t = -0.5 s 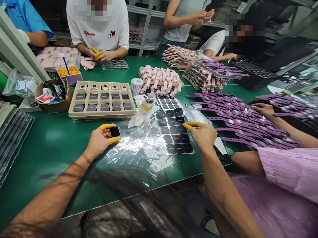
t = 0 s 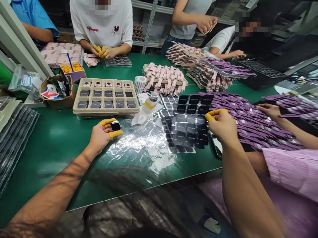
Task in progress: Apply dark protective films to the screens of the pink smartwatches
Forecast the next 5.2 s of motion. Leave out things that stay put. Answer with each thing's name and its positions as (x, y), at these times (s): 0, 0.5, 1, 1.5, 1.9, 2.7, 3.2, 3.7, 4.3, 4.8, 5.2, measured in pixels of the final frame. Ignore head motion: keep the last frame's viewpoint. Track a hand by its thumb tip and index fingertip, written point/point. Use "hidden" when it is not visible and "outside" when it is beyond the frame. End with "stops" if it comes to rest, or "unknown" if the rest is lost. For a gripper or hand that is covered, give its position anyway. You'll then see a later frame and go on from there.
pink smartwatch body: (116, 126) (95, 113) (122, 132) (123, 133) (127, 136) stops
clear sheet of dark films: (191, 121) (160, 135) (113, 156) stops
dark protective film: hidden hidden (128, 167) (125, 172) (128, 135) stops
left hand: (124, 134)/(115, 121) (110, 120)/(91, 107) (130, 140)/(122, 127) (130, 142)/(125, 128) (131, 144)/(129, 131) (130, 144)/(129, 131) (133, 145)/(129, 132) (131, 142)/(126, 131) (131, 143)/(128, 131) stops

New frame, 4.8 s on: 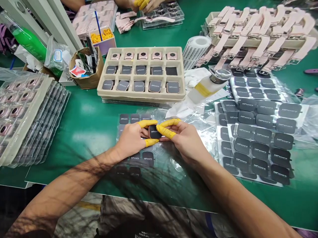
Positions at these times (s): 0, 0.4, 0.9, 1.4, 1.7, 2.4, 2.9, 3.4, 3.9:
pink smartwatch body: (155, 132) (155, 132) (154, 129) (170, 65) (171, 71) stops
pink smartwatch body: (172, 56) (172, 56) (172, 56) (172, 56) (168, 55) (157, 102) (149, 142) (140, 124) (139, 131)
small white wipe: hidden hidden hidden hidden hidden hidden hidden (174, 112) (135, 131)
left hand: (158, 142)/(158, 124) (158, 143)/(158, 125) (161, 138)/(154, 125) (176, 59)/(171, 58) (164, 56)/(166, 55) (167, 92)/(159, 95) (160, 146)/(149, 140) (149, 137)/(142, 119) (148, 142)/(147, 124)
right hand: (154, 132)/(159, 128) (154, 132)/(159, 128) (159, 124)/(163, 122) (144, 140)/(143, 141) (140, 141)/(142, 139) (180, 123)/(185, 112) (169, 143)/(167, 146) (176, 114)/(180, 114) (145, 128)/(145, 128)

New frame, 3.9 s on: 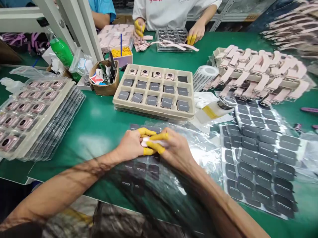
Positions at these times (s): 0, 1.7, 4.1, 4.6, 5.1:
pink smartwatch body: (148, 141) (156, 142) (183, 77) stops
pink smartwatch body: (169, 76) (169, 76) (172, 74) (155, 143) (153, 132)
small white wipe: (146, 141) (172, 127) (172, 127) (172, 127) (167, 129)
dark protective film: (140, 184) (153, 142) hidden hidden hidden
left hand: (158, 154)/(156, 136) (155, 151)/(157, 136) (172, 73)/(173, 73) (167, 151)/(158, 144) (161, 147)/(153, 128)
right hand: (156, 140)/(155, 139) (155, 138)/(161, 137) (148, 147)/(143, 145) (168, 145)/(166, 146) (178, 134)/(179, 135)

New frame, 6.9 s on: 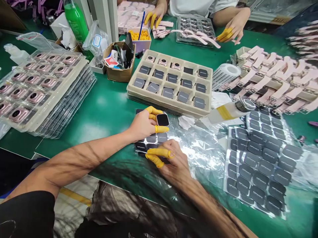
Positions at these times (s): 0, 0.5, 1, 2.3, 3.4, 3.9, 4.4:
pink smartwatch body: (162, 120) (165, 125) (166, 129) (165, 130) (190, 68) stops
pink smartwatch body: (176, 65) (176, 65) (176, 65) (176, 65) (178, 58) (182, 57) (167, 130)
dark protective film: (142, 154) (169, 137) (170, 129) (167, 130) hidden hidden hidden
left hand: (170, 133)/(161, 117) (167, 137)/(167, 121) (169, 139)/(166, 124) (171, 141)/(167, 126) (186, 62)/(186, 56) (184, 57)/(185, 58) (186, 139)/(174, 132)
right hand: (150, 152)/(148, 151) (173, 139)/(173, 136) (173, 126)/(175, 126) (169, 127)/(171, 127) unknown

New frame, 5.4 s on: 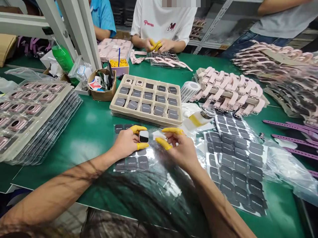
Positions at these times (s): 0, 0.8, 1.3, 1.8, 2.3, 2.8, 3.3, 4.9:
pink smartwatch body: (144, 136) (146, 140) (144, 136) (143, 137) (150, 144) (149, 146) (149, 146) (151, 85)
small white wipe: (158, 135) (161, 132) (163, 142) stops
dark protective film: (143, 163) (143, 163) (143, 163) (143, 169) (151, 144) (149, 146) (149, 145) hidden
left hand: (148, 147)/(146, 132) (150, 149)/(148, 139) (150, 147)/(146, 133) (150, 150)/(146, 134) (149, 155)/(152, 139) (150, 156)/(153, 141) (149, 155)/(152, 141) (140, 82)/(142, 79)
right hand: (156, 139)/(158, 136) (154, 136)/(158, 143) (151, 162)/(153, 150) (154, 169)/(154, 170) (152, 142)/(157, 142) (149, 146)/(154, 142) (149, 144)/(154, 142) unknown

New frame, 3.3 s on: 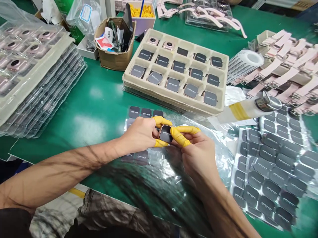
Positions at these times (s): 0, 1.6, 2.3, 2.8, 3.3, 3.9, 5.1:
pink smartwatch body: (165, 134) (185, 47) stops
pink smartwatch body: (168, 46) (172, 34) (178, 129) (161, 118) (162, 118) (170, 129) (160, 116)
small white wipe: (184, 131) (184, 131) (181, 130) (179, 129) (191, 129) (175, 133) (193, 126)
left hand: (164, 145)/(170, 128) (169, 40)/(174, 35) (200, 129)/(170, 121) (181, 131)/(167, 114) (173, 129)/(167, 116) (173, 145)/(176, 123) (167, 129)/(160, 110)

